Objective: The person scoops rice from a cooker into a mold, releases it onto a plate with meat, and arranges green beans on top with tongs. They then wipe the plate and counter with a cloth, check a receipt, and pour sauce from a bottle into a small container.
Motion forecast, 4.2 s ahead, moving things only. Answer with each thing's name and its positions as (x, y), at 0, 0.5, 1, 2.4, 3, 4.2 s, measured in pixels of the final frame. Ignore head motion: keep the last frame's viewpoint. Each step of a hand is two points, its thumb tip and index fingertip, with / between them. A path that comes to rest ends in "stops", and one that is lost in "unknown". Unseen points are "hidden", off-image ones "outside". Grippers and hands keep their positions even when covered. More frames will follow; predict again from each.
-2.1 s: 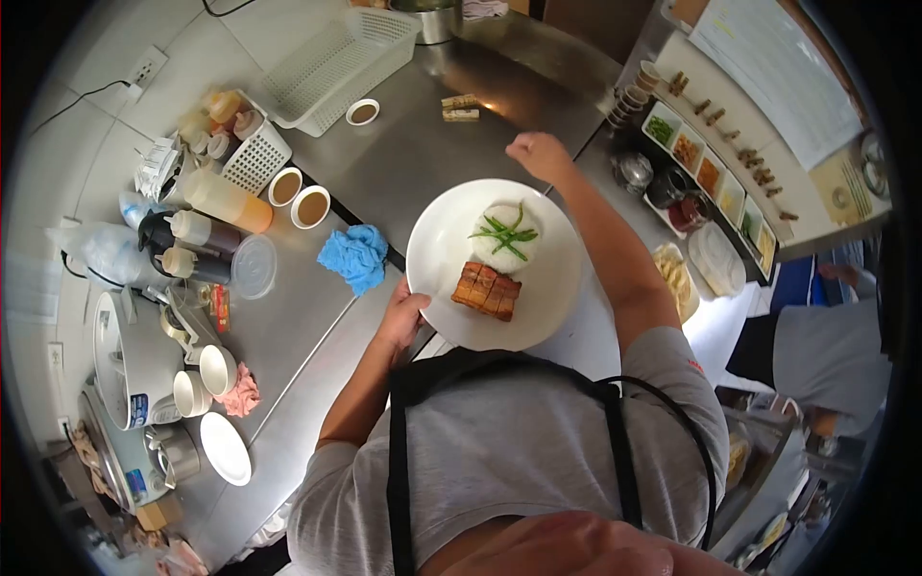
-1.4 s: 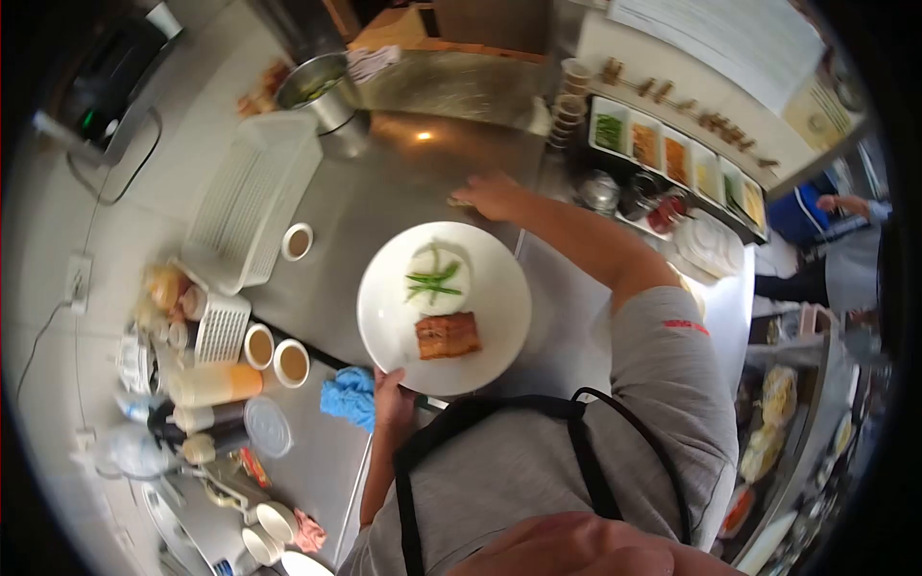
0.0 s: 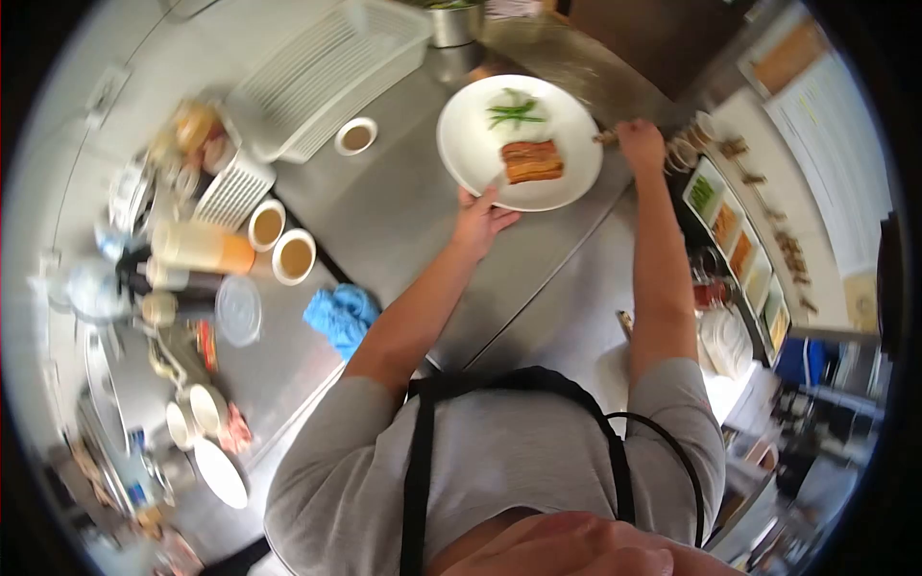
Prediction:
large white plate with meat, rice and green beans: (520, 143) (521, 103) (520, 82) stops
pair of wooden clothespins: (606, 137) (598, 105) (593, 88) stops
white dish of fries: (681, 377) (681, 377) (666, 381) (611, 145) stops
white cup of brown sauce: (294, 256) (294, 256) (294, 256) (294, 256) (301, 247) (392, 104)
left hand: (494, 186)/(484, 175) (493, 133)/(483, 125) (404, 144)/(375, 126) (385, 78)/(387, 89) (274, 243)/(299, 245) unknown
right hand: (619, 129)/(626, 133) (731, 339)/(735, 329) (660, 424)/(667, 402) (622, 200)/(635, 193) (594, 240)/(607, 222) (588, 245)/(587, 238)

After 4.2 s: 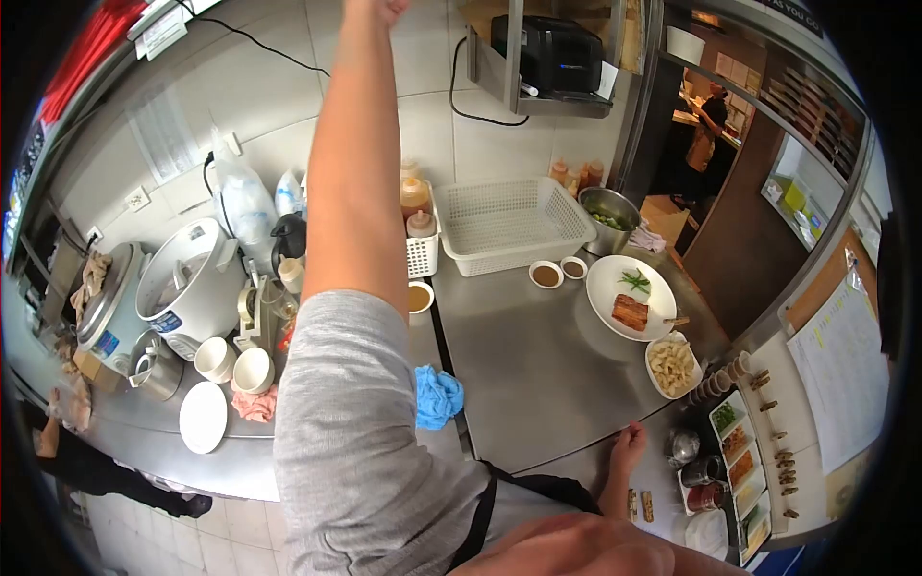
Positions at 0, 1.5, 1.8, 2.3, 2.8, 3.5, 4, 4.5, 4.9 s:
white paper receipt: hidden (519, 403) (517, 400) (519, 401) (518, 402) (506, 402) (489, 343) (334, 159) (332, 163)
left hand: outside (502, 419)/(504, 407) (504, 419)/(503, 408) (504, 419)/(502, 409) (505, 412)/(494, 390) (493, 409)/(487, 386) (474, 331)/(474, 321) (324, 154)/(324, 148) (325, 154)/(320, 159)
right hand: (627, 429)/(630, 424) (546, 416)/(537, 415) (527, 414)/(521, 412) (538, 415)/(534, 414) (543, 419)/(542, 415) (524, 420)/(540, 413) stops

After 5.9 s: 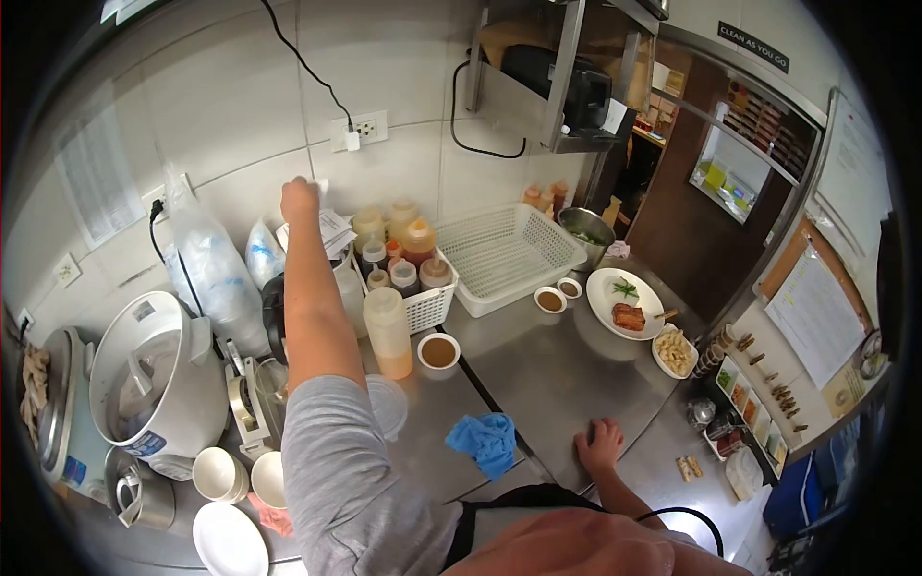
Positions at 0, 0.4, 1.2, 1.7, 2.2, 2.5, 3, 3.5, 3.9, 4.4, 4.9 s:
white paper receipt: (316, 194) (316, 227) hidden hidden hidden hidden hidden hidden hidden hidden hidden
small empty white plate: (229, 540) (229, 540) (229, 540) (229, 540) (229, 540) (229, 540) (229, 540) (226, 537) (211, 536) (205, 531) (205, 531)
small white bowl: (269, 480) (269, 480) (269, 480) (269, 480) (269, 480) (269, 480) (269, 480) (269, 480) (269, 480) (280, 479) (206, 461)
left hand: (311, 185)/(303, 187) (311, 224)/(302, 223) unknown

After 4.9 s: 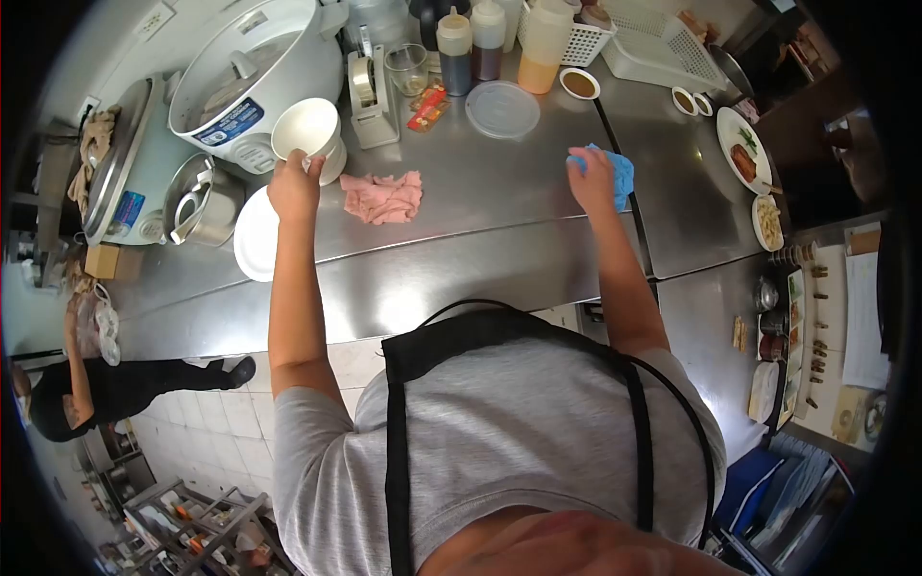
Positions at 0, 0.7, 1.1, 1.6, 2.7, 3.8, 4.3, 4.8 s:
pink cloth: (382, 197) (379, 194) (396, 194) (400, 198) (466, 252) (711, 350) (714, 263) (700, 168)
round clear plastic lid: (503, 109) (501, 109) (478, 213) (601, 367) hidden hidden hidden hidden
wooden clothespin: (736, 334) (736, 334) (736, 334) (736, 334) (736, 334) (732, 395) stops
wooden clothespin: (743, 336) (743, 336) (743, 336) (743, 336) (743, 336) (728, 396) stops
left hand: (324, 158)/(305, 158) (398, 219)/(382, 188) (405, 216)/(388, 186) (403, 217)/(390, 189) (476, 273)/(463, 250) (701, 368)/(705, 347) (709, 285)/(715, 268) (703, 183)/(704, 164)
right hand: (573, 163)/(574, 153) (467, 151)/(468, 131) (460, 283)/(469, 243) (605, 392)/(604, 384) (722, 352)/(729, 346) (730, 402)/(733, 399) stops

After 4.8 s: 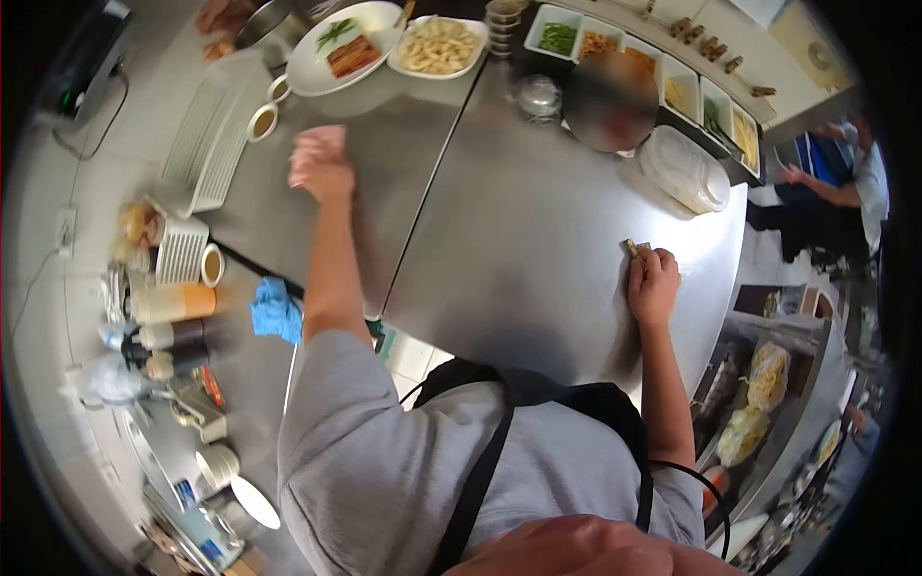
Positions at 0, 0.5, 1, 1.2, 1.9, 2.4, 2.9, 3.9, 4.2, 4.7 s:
pink cloth: (317, 151) (541, 173) (610, 216) (593, 220) (547, 192) (546, 192) (550, 193) (551, 219) (515, 329) (391, 434)
wooden clothespin: (631, 248) (661, 245) (716, 254) (733, 255) (750, 73) (762, 92) stops
wooden clothespin: (638, 252) (658, 249) (673, 262) (673, 262) (673, 262) (673, 262) (665, 241) hidden hidden hidden
left hand: (338, 151)/(315, 143) (565, 213)/(567, 180) (632, 262)/(636, 233) (615, 264)/(619, 238) (576, 226)/(572, 201) (572, 226)/(569, 201) (572, 227)/(569, 201) (566, 249)/(569, 225) (505, 366)/(510, 353) (363, 468)/(371, 459)
right hand: (639, 263)/(642, 251) (664, 260)/(665, 251) (725, 261)/(717, 252) (742, 260)/(736, 247) (757, 80)/(754, 78) (733, 140)/(736, 138) (671, 219)/(664, 207) (492, 88)/(483, 69) (416, 318)/(407, 305) (385, 413)/(380, 401)

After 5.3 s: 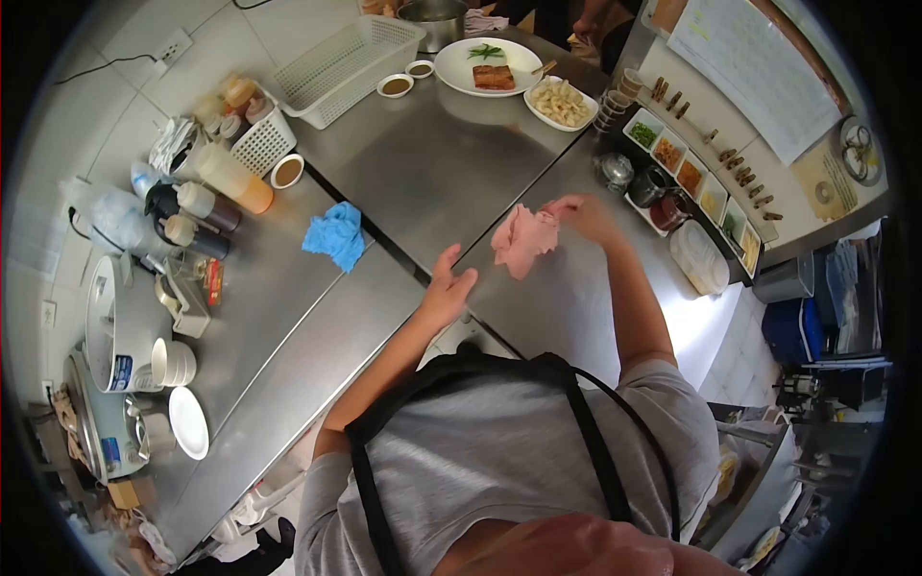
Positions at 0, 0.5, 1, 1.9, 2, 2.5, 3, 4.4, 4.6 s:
pink cloth: (524, 238) (534, 221) (558, 174) (551, 162) (523, 165) (255, 308) (216, 380) stops
left hand: (470, 269)/(457, 248) (413, 259)/(415, 255) (398, 268)/(399, 261) (377, 289)/(372, 281) (355, 304)/(349, 296) (262, 421)/(260, 414) (225, 449)/(219, 444) (230, 448)/(229, 446) (229, 447)/(229, 445)
right hand: (557, 214)/(555, 211) (571, 184)/(574, 181) (573, 131)/(577, 127) (546, 154)/(524, 155) (507, 161)/(494, 155) (219, 344)/(217, 335) (350, 414)/(348, 408) (380, 328)/(379, 315) (390, 340)/(388, 326)

